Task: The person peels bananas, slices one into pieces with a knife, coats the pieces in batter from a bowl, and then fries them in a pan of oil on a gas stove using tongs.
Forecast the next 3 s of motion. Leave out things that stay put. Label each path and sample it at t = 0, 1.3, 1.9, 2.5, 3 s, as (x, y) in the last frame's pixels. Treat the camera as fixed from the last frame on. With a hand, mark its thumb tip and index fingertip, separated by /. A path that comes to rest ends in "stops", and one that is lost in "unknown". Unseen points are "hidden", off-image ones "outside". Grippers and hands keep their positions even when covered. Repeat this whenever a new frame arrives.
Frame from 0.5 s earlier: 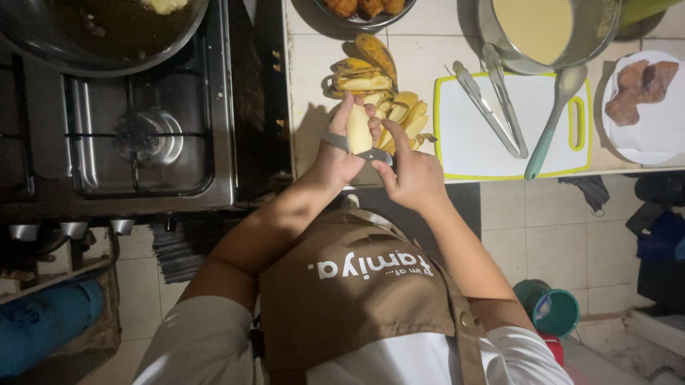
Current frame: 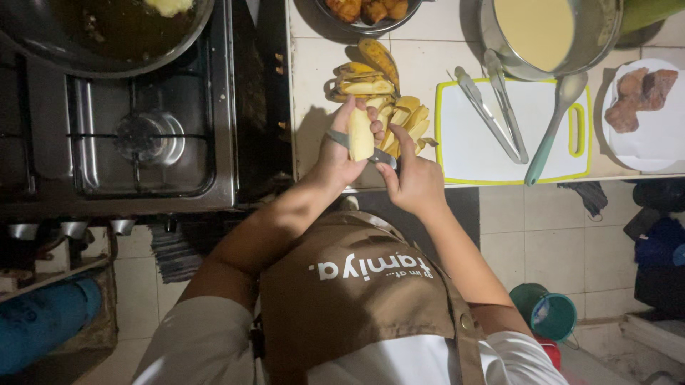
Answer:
peeled banana: (361, 135) (363, 145) (361, 145) (343, 117) (350, 121)
small kitchen knife: (378, 156) (383, 151) (380, 150) (425, 167) (412, 150)
left hand: (348, 96)/(361, 108) (356, 105)/(366, 119) (350, 104)/(363, 121) (325, 100)/(347, 86) (333, 97)/(349, 81)
right hand: (377, 164)/(396, 124) (379, 159)/(400, 125) (376, 158)/(396, 124) (430, 177)/(444, 161) (416, 182)/(422, 157)

